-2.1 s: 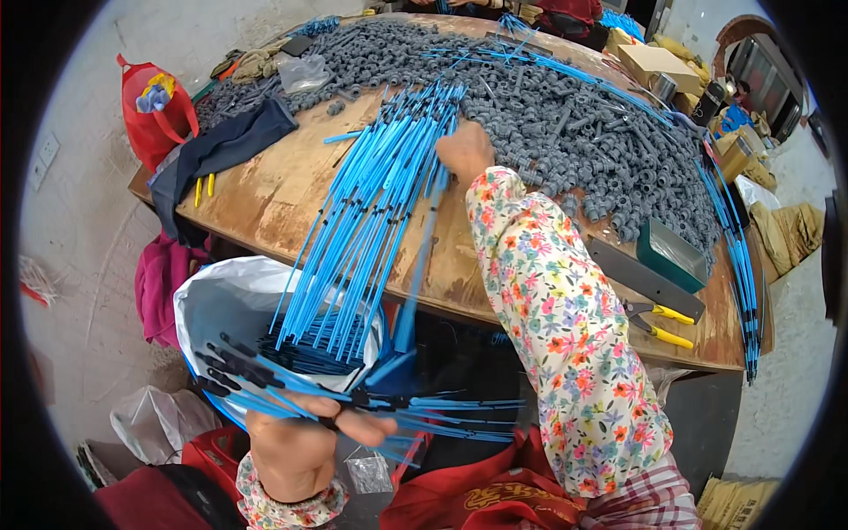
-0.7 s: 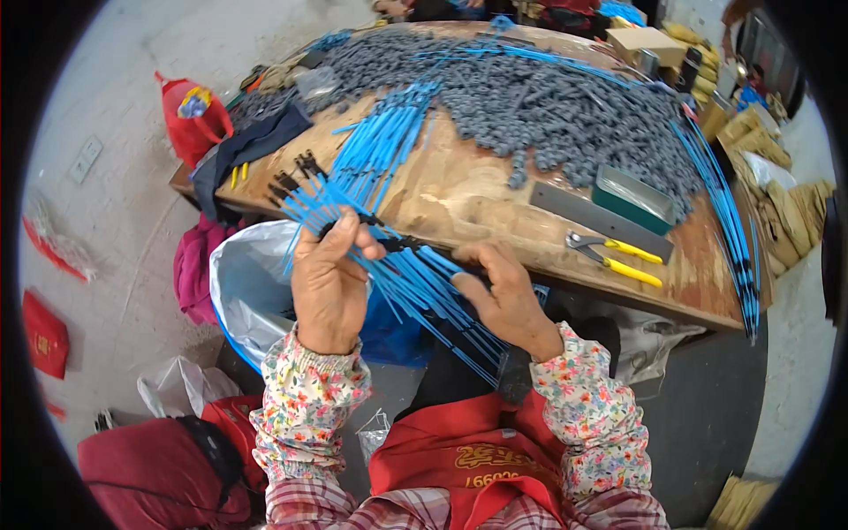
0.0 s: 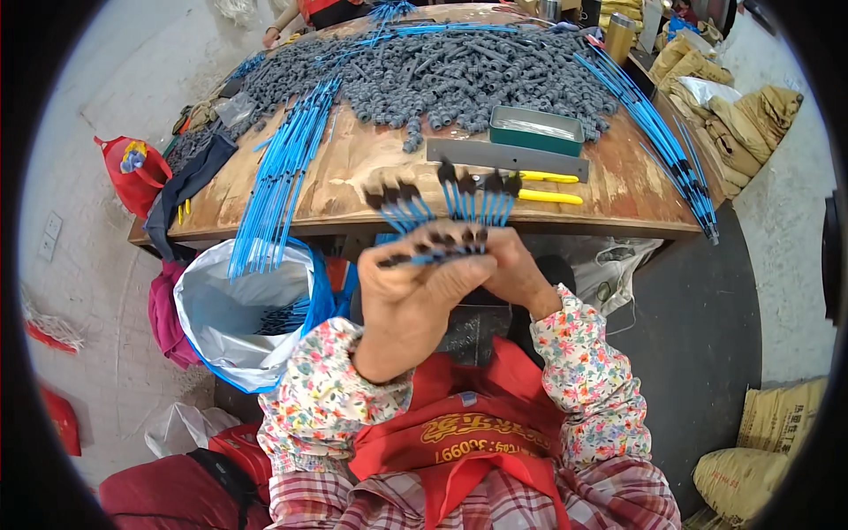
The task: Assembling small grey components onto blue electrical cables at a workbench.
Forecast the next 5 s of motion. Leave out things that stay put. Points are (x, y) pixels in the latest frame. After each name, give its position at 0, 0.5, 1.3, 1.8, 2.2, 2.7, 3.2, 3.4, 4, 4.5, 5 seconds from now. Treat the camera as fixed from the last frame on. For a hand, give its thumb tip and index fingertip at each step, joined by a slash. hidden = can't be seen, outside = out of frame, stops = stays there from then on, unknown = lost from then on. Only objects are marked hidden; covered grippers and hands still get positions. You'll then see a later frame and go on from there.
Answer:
bundle of blue rods with black tips: (444, 245) (465, 261) (463, 246) (467, 200) stops
thin metal wire: hidden hidden hidden (529, 128) (508, 122) (489, 140) (481, 140) (471, 137) (467, 137) (459, 141) (454, 140)
left hand: (482, 263)/(487, 250) (471, 270)/(484, 261) (476, 256)/(488, 253) (477, 203)/(488, 198) (478, 196)/(487, 190) (478, 195)/(486, 188) (478, 196)/(486, 190) (477, 197)/(484, 190) (474, 196)/(482, 191) (468, 188)/(481, 194) (469, 189)/(480, 196)
right hand: (449, 281)/(450, 229) (514, 250)/(513, 210) (548, 122)/(550, 121) (541, 124)/(547, 123) (528, 118)/(520, 123) (512, 150)/(505, 140) (503, 159)/(494, 134) (499, 144)/(486, 131) (488, 137)/(471, 129) (481, 137)/(464, 132) (477, 134)/(457, 129)

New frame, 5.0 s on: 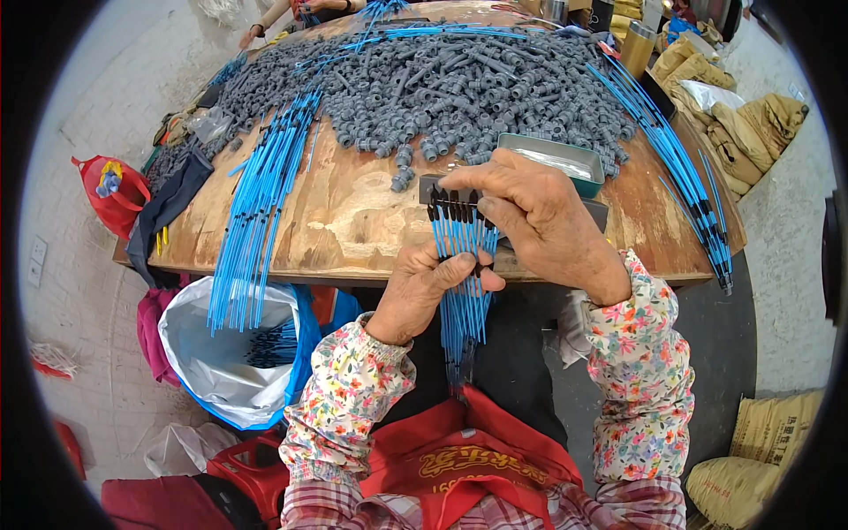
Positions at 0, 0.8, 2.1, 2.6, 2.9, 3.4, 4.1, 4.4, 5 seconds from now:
thin metal wire: (454, 203) (446, 202) (476, 256) (475, 261) (474, 255) (478, 241) stops
thin metal wire: hidden hidden hidden (537, 153) (529, 204) (513, 219) (498, 214) (499, 217) (501, 220)
left hand: (470, 255)/(482, 257) (460, 246)/(486, 259) (485, 282)/(496, 272) (489, 291)/(496, 279) (486, 287)/(493, 275) stops
right hand: (484, 196)/(458, 188) (481, 195)/(453, 188) (552, 154)/(550, 156) (555, 147)/(555, 147) (546, 205)/(544, 199) (539, 224)/(529, 209) (540, 222)/(511, 200) (536, 239)/(517, 213) (528, 222)/(510, 211)

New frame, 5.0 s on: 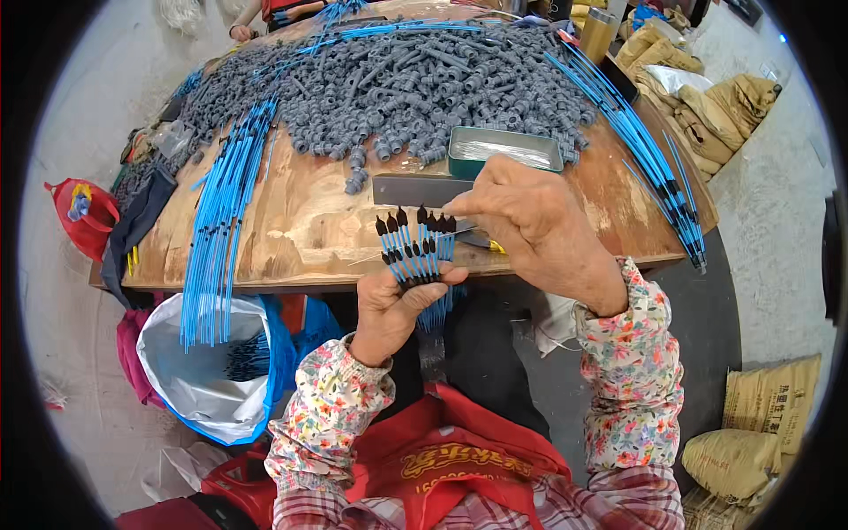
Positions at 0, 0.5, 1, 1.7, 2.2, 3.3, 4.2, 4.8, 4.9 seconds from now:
thin metal wire: (435, 238) (431, 238) (426, 240) (425, 245) (414, 252) hidden hidden hidden hidden
thin metal wire: (450, 216) (449, 210) (440, 212) (438, 209) (412, 214) (399, 210) (405, 214) (396, 207) (395, 208)
right hand: (479, 216)/(459, 206) (468, 219)/(452, 201) (460, 213)/(443, 200) (454, 201)/(442, 203) (426, 217)/(424, 207) (414, 213)/(404, 204) (438, 213)/(427, 207) (411, 203)/(414, 200) (410, 202)/(413, 199)

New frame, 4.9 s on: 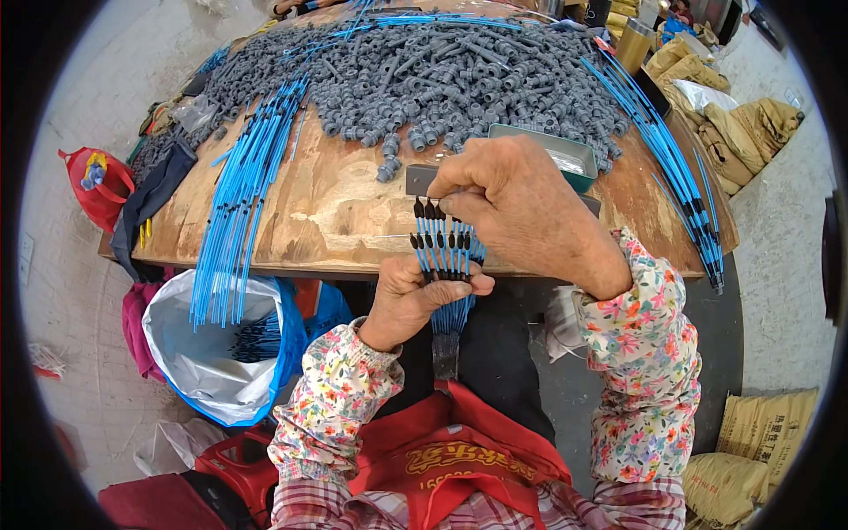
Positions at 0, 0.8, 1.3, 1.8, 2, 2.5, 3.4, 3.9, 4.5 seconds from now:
bundle of blue rods with black tips: (448, 265) (454, 271) (457, 268) (455, 268) (456, 271) (465, 264) (446, 277) (447, 280) (439, 292)
thin metal wire: (436, 200) (399, 187) (459, 206) hidden hidden hidden hidden hidden hidden
left hand: (466, 286)/(478, 270) (469, 282)/(479, 266) (471, 277)/(479, 266) (469, 278)/(481, 255) (469, 298)/(479, 250) (466, 304)/(472, 309) (394, 194)/(403, 193) (387, 192)/(396, 196) (381, 179)/(391, 191)
right hand: (453, 196)/(455, 193) (410, 181)/(428, 160) (517, 212)/(472, 197) (431, 241)/(431, 218) (434, 244)/(431, 221) (444, 225)/(443, 208) (418, 227)/(417, 206) (416, 237)/(412, 208) (411, 248)/(409, 228)

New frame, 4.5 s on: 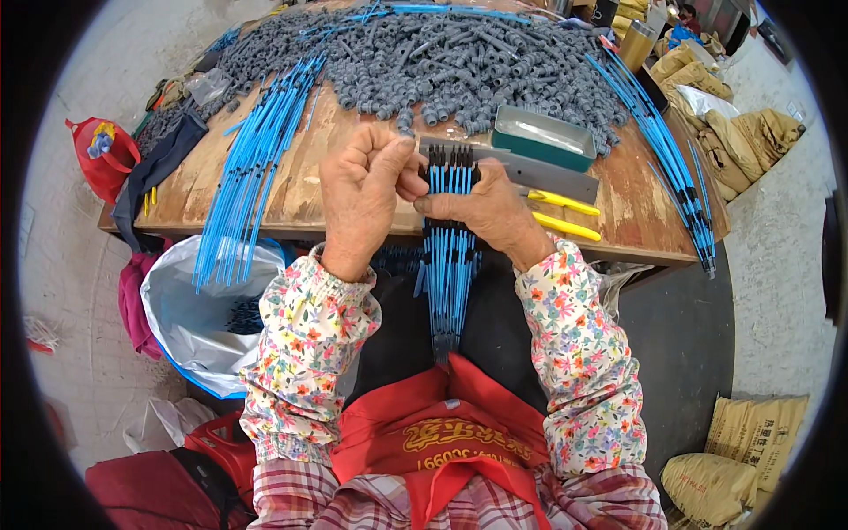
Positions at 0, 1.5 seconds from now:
bundle of blue rods with black tips: (449, 248) (511, 231)
left hand: (404, 134)/(411, 147) (453, 275)/(504, 284)
right hand: (425, 204)/(423, 187) (543, 85)/(537, 76)

